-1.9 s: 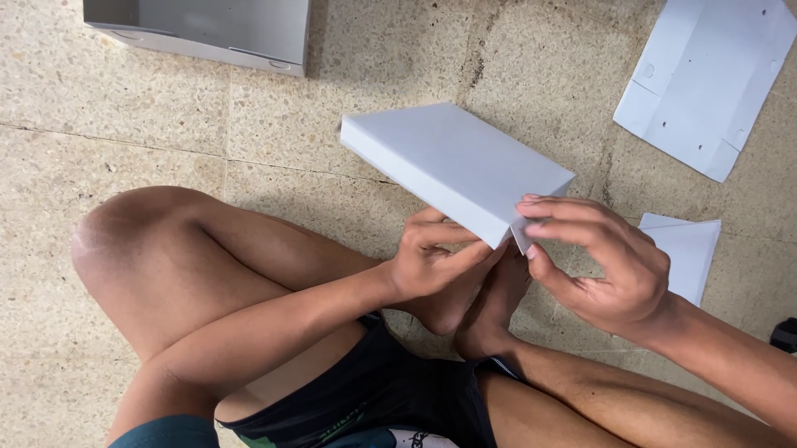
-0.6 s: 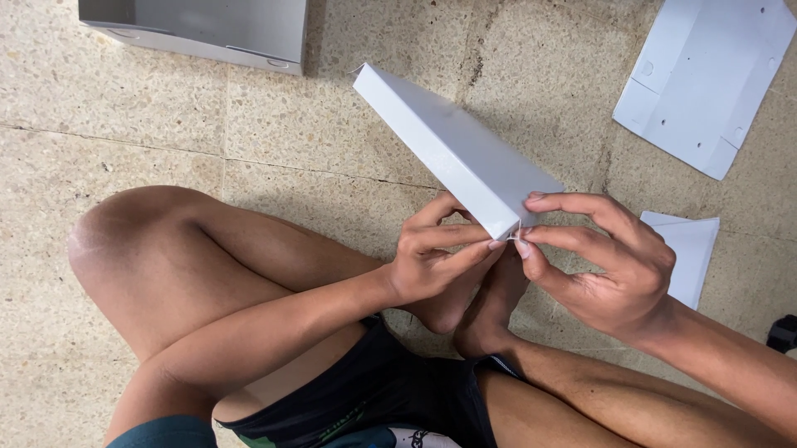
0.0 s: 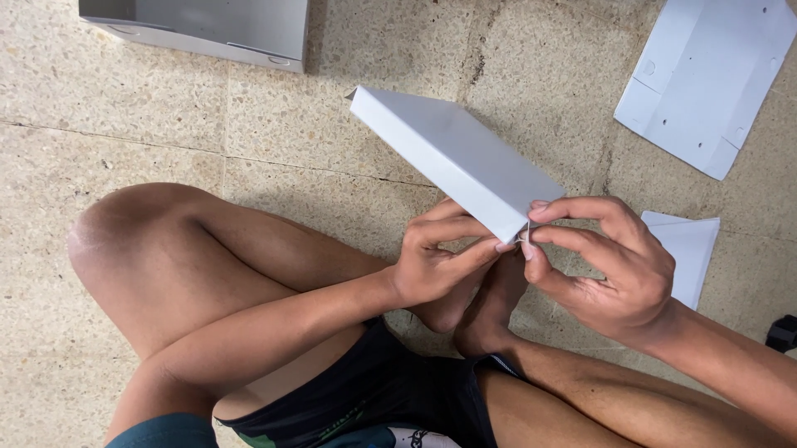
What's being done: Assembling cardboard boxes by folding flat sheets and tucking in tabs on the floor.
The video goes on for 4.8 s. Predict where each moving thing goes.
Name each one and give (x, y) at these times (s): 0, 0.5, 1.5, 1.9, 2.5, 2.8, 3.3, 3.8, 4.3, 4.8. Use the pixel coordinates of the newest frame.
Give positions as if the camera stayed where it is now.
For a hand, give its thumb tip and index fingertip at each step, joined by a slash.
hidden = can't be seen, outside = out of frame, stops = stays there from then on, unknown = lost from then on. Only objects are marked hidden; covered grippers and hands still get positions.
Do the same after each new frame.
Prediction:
shallow white cardboard lid: (453, 159) (469, 174) (587, 187) (556, 179) (554, 180) (555, 178) (539, 181) (532, 182) (524, 194) (524, 201)
left hand: (501, 251)/(510, 237) (540, 248)/(551, 217) (610, 279)/(634, 274) (589, 264)/(591, 265) (599, 273)/(604, 279) (596, 275)/(602, 282) (569, 273)/(579, 277) (583, 280)/(577, 277) (587, 284)/(578, 278) (565, 272)/(554, 239)
right hand: (521, 254)/(536, 233) (570, 244)/(575, 226) (643, 289)/(639, 279) (625, 287)/(625, 276) (617, 289)/(616, 275) (610, 285)/(609, 273) (592, 285)/(590, 275) (591, 279)/(585, 270) (592, 281)/(587, 268) (604, 284)/(601, 270)

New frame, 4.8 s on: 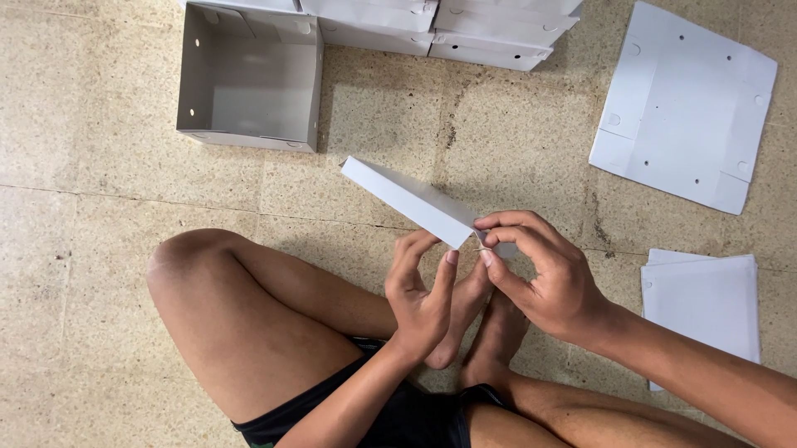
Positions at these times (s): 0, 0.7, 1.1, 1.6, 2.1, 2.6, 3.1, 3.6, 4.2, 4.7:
left hand: (461, 251)/(446, 228) (474, 254)/(476, 246) (471, 256)/(476, 250) (473, 257)/(476, 249) (465, 253)/(469, 248) (466, 254)/(470, 251) (468, 253)/(469, 250) (474, 255)/(468, 248) (465, 255)/(466, 256) (469, 259)/(472, 252)
right hand: (483, 253)/(482, 245) (484, 254)/(489, 250) (482, 255)/(489, 252) (482, 260)/(487, 256) (480, 258)/(480, 254) (480, 259)/(476, 251) (479, 253)/(476, 249) (481, 254)/(477, 249) (479, 263)/(461, 238) (478, 266)/(462, 246)

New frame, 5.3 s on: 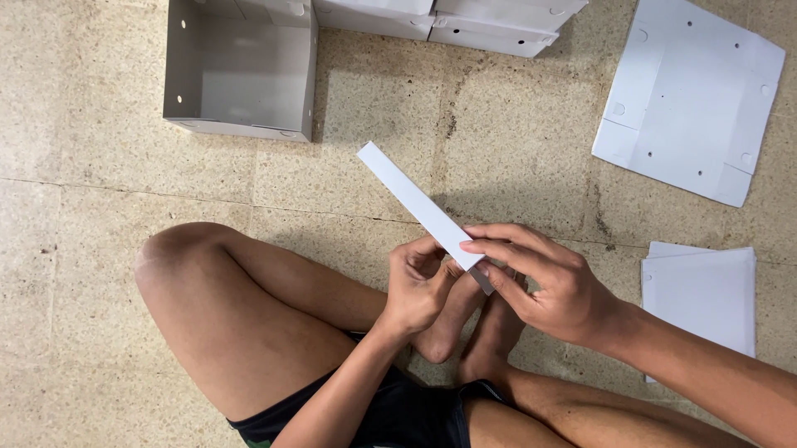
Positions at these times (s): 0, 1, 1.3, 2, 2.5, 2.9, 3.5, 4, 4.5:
shallow white cardboard lid: (421, 205) (429, 198) (447, 175) (444, 179) (444, 178) (439, 225) (448, 235) (445, 209) (434, 190)
left hand: (479, 264)/(476, 255) (485, 264)/(482, 263) (473, 256)/(475, 264) (471, 253)/(468, 260) (470, 252)/(469, 255) (479, 303)/(482, 315) (446, 329)/(452, 327) (501, 319)/(486, 243) (497, 267)/(496, 249)
right hand: (486, 265)/(467, 246) (497, 261)/(479, 240) (492, 268)/(477, 242) (487, 261)/(474, 238) (488, 259)/(477, 234) (500, 241)/(532, 171) (507, 244)/(536, 185) (510, 245)/(530, 195) (504, 238)/(493, 223)

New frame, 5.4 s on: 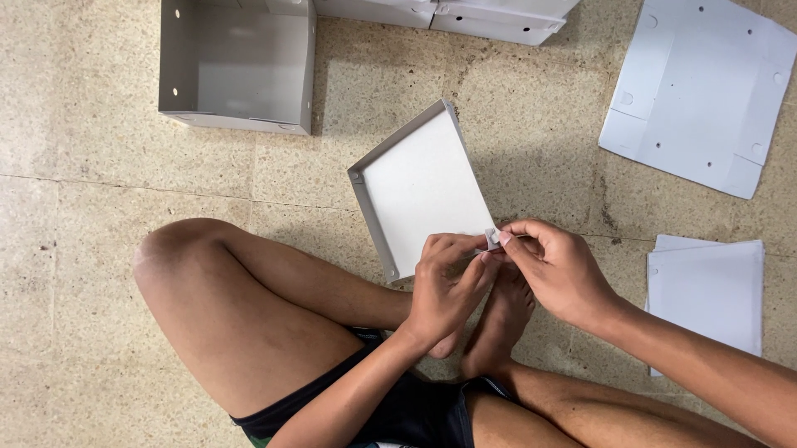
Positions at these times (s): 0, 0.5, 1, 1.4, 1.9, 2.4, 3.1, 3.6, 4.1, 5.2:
shallow white cardboard lid: (421, 190) (419, 187) (419, 187) (420, 193) (421, 193) (415, 190) (414, 188) (419, 188) (419, 184) (469, 184)
left hand: (489, 255)/(488, 239) (483, 251)/(487, 242) (489, 254)/(489, 243) (493, 259)/(491, 248) (494, 259)/(491, 248) (482, 254)/(484, 247) (479, 250)/(482, 252) (476, 252)/(477, 256) (481, 258)/(475, 253) (472, 265)/(473, 268)
right hand: (511, 242)/(499, 242) (504, 245)/(497, 243) (500, 246)/(496, 241) (495, 255)/(499, 246) (496, 257)/(497, 250) (494, 262)/(485, 253) (494, 265)/(484, 252) (494, 266)/(484, 248) (494, 266)/(482, 248) (491, 275)/(490, 219)

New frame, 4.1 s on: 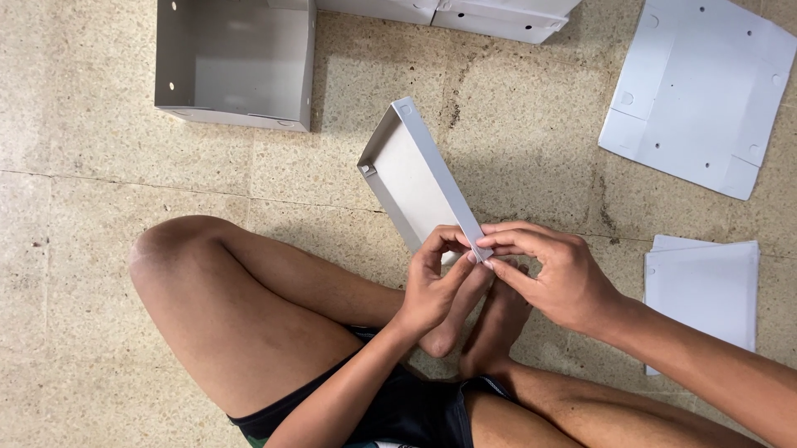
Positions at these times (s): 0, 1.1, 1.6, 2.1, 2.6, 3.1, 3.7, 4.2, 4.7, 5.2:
shallow white cardboard lid: (421, 182) (471, 182) (470, 183) (464, 186) (464, 187) (459, 187) (459, 187) (482, 179) (453, 192) (455, 186)
left hand: (483, 257)/(477, 251) (473, 264)/(474, 266) (490, 267)/(485, 264) (493, 269)/(487, 270) (487, 266)/(486, 274) (488, 273)/(483, 271) (487, 274)/(479, 274) (488, 275)/(473, 264) (492, 284)/(480, 274) (487, 276)/(478, 272)
right hand: (496, 264)/(485, 246) (492, 274)/(492, 217) (486, 278)/(503, 287) (487, 278)/(511, 296) (489, 281)/(513, 296) (494, 282)/(501, 288) (492, 285)/(496, 288) (489, 281)/(504, 286) (487, 282)/(500, 295) (490, 281)/(479, 235)

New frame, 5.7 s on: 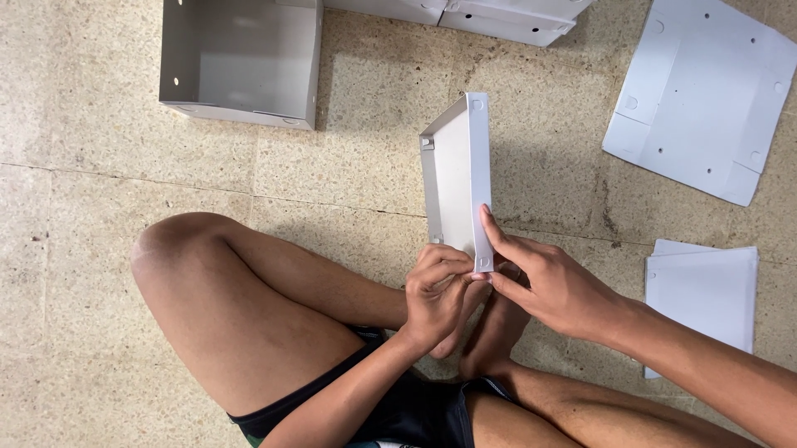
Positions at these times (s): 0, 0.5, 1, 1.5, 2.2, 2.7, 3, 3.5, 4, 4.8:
shallow white cardboard lid: (458, 184) (457, 185) (458, 184) (480, 222) (537, 248) (554, 241) (541, 241) (539, 242) (530, 239) (524, 236)
deep open cardboard box with grey interior: (240, 56) (240, 56) (240, 56) (240, 56) (240, 56) (289, 86) (356, 121) (367, 122) (397, 131) (402, 133)
left hand: (487, 273)/(480, 271) (493, 280)/(480, 269) (487, 268)/(481, 272) (511, 307)/(504, 309) (300, 135)/(308, 111) (328, 149)/(355, 149) (385, 188)/(397, 188) (313, 136)/(279, 90) (334, 164)/(316, 112) (373, 214)/(330, 115)
right hand: (498, 280)/(481, 205) (495, 279)/(480, 205) (500, 284)/(480, 206) (509, 254)/(527, 184) (604, 242)/(579, 224) (621, 234)/(606, 224) (605, 230)/(587, 223) (599, 229)/(581, 221) (592, 226)/(570, 218) (588, 228)/(563, 218)

